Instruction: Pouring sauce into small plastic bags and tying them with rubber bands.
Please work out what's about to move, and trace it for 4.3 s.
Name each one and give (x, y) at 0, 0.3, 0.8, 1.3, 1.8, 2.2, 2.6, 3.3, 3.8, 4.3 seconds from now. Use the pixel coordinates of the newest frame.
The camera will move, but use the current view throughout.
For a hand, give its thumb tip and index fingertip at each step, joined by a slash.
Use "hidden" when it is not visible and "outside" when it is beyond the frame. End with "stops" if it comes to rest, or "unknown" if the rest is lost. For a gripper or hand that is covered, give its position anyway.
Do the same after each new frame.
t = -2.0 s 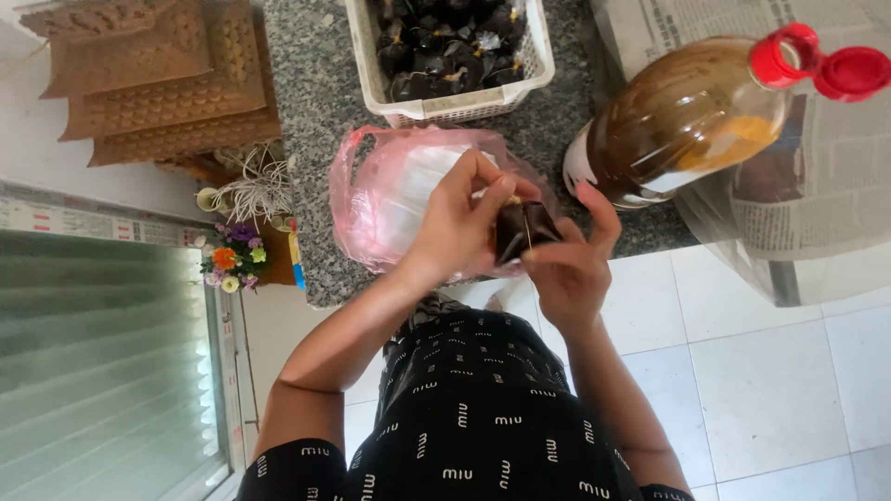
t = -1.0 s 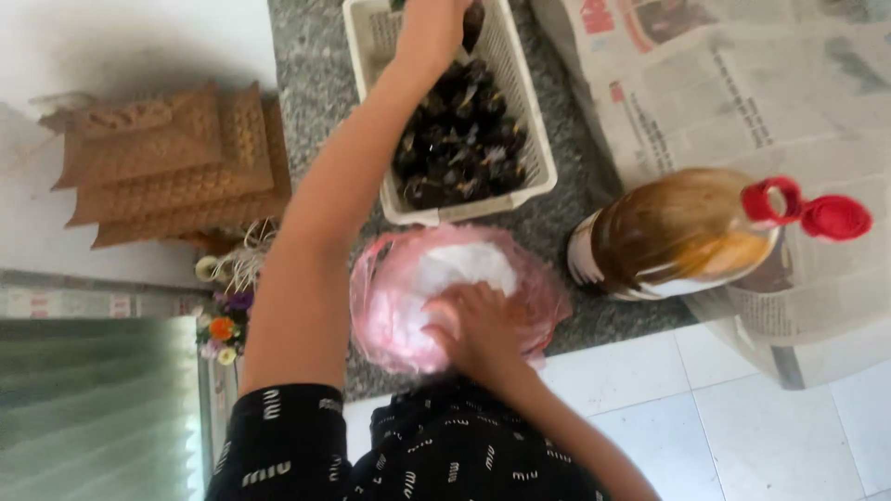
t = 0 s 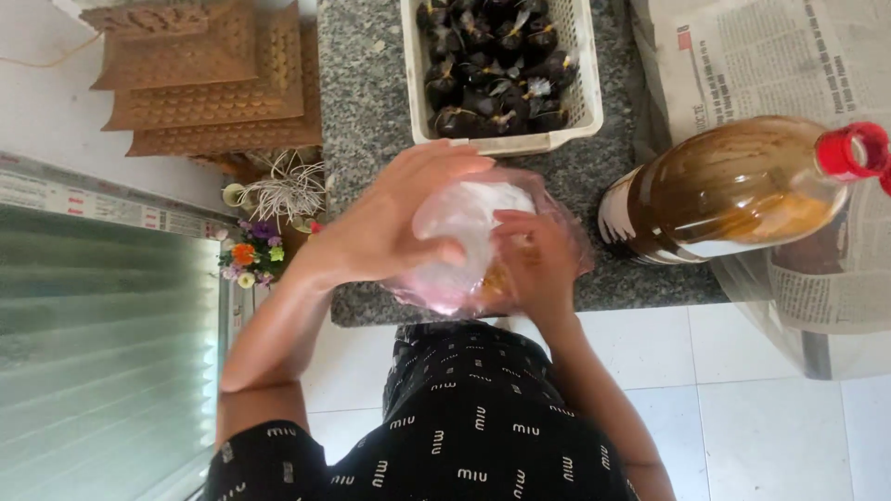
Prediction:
large sauce bottle with red cap: (724, 191) (724, 191) (724, 191) (724, 191) (724, 191) (701, 207) (758, 292) (800, 294) (811, 297) (822, 303)
small plastic sauce bag: (476, 230) (493, 240) (534, 306) (537, 344) (568, 288) (579, 201) (591, 234) (589, 218) (595, 215) (599, 214)
left hand: (473, 245)/(492, 165) (500, 227)/(491, 202) (544, 279)/(553, 260) (558, 305)/(554, 303) (561, 254)/(594, 242) (543, 188)/(578, 171) (586, 206)/(620, 198) (584, 214)/(614, 209) (586, 206)/(614, 200) (592, 207)/(615, 201)
right hand: (498, 239)/(503, 229) (530, 241)/(545, 211) (562, 272)/(568, 270) (574, 329)/(588, 328) (655, 272)/(673, 262) (776, 219)/(779, 203) (759, 277)/(794, 243) (738, 268)/(759, 230) (744, 265)/(761, 224) (745, 268)/(768, 227)

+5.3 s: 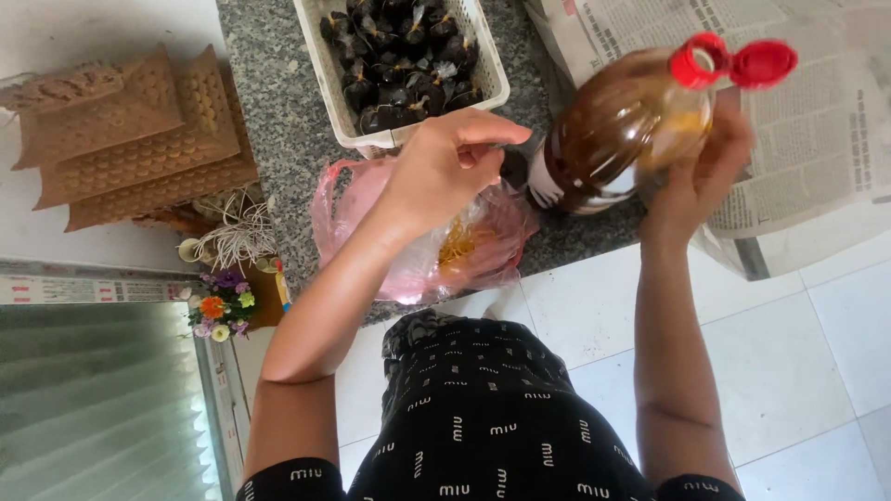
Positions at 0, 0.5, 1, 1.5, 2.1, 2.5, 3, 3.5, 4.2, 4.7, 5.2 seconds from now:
small plastic sauce bag: (511, 168) (522, 185) (494, 229) (431, 234) (501, 285) hidden hidden hidden (537, 230) (544, 311) (554, 218)
yellow rubber band: hidden hidden hidden hidden hidden (518, 218) (497, 226) (478, 251) (532, 254) (533, 250) (533, 246)
left hand: (496, 157)/(522, 135) (517, 187)/(523, 156) (505, 222)/(499, 154) (446, 224)/(441, 213) (515, 280)/(515, 269) (492, 222)/(489, 218) (500, 205)/(495, 199) (499, 176)/(492, 175) (516, 235)/(518, 230) (524, 271)/(534, 256) (527, 247)/(532, 231)
right hand: (691, 136)/(712, 119) (551, 195)/(551, 185) (504, 205)/(510, 195) (484, 238)/(486, 230) (522, 233)/(522, 232) (572, 233)/(561, 231) (490, 226)/(499, 222) (476, 290)/(480, 285) (557, 304)/(546, 318) (560, 244)/(551, 254) (537, 279)/(524, 287)

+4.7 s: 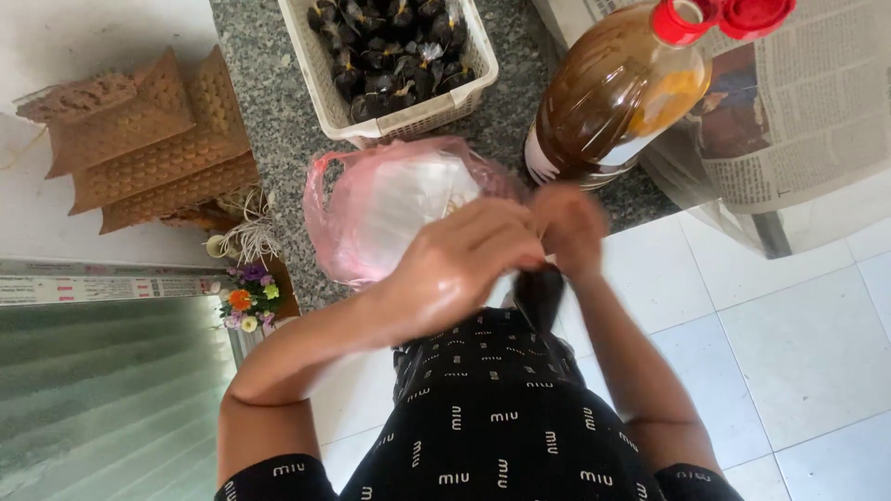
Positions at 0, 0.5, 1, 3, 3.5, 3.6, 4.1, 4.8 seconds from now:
small plastic sauce bag: (539, 292) (546, 196) (514, 256) outside outside outside hidden hidden
small plastic sauce bag: hidden hidden hidden hidden (420, 209) (432, 204) (469, 178) (497, 259)
left hand: (515, 252)/(523, 235) (519, 228)/(521, 210) (505, 224)/(508, 218) outside outside outside (467, 162)/(458, 108) (496, 231)/(490, 214)
right hand: (556, 223)/(548, 234) (536, 261)/(524, 270) (544, 259)/(547, 241) (404, 228)/(406, 214) (424, 222)/(429, 212) (446, 211)/(452, 203) (496, 185)/(503, 173) (515, 217)/(523, 220)

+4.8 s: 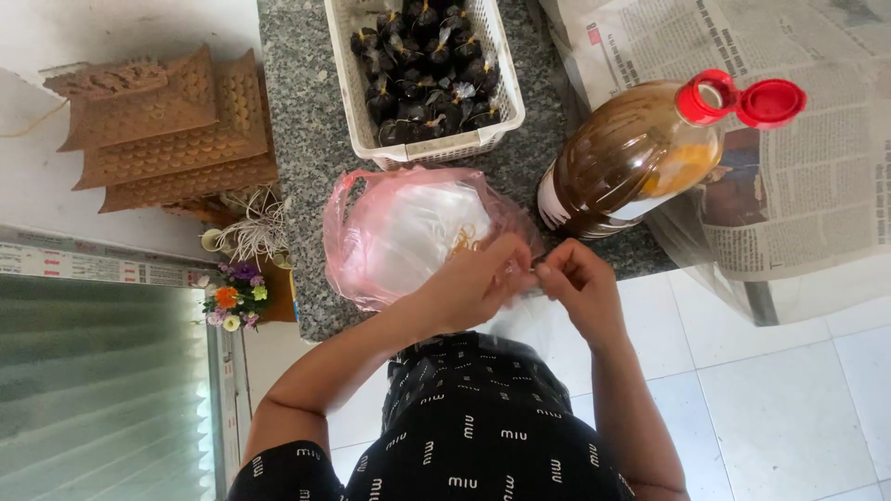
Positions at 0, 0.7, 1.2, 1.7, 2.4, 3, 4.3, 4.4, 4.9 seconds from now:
large sauce bottle with red cap: (631, 160) (631, 160) (631, 203) (734, 238) (744, 243) (748, 241) (672, 144) stops
small plastic sauce bag: (522, 309) (545, 268) (541, 192) (553, 205) (579, 200) (584, 202) (569, 196) (576, 188) (566, 214)
left hand: (526, 283)/(522, 266) (531, 253)/(554, 239) (514, 173)/(535, 154) (542, 187)/(576, 176) (569, 192)/(601, 184) (574, 191)/(609, 179) (550, 184)/(578, 169) (546, 183)/(571, 165) (552, 202)/(569, 153)
right hand: (544, 270)/(550, 274) (647, 271)/(638, 251) (693, 195)/(706, 172) (712, 226)/(727, 186) (736, 227)/(743, 184) (736, 234)/(750, 190) (574, 224)/(606, 203) (557, 223)/(579, 204) (572, 201)/(581, 173)

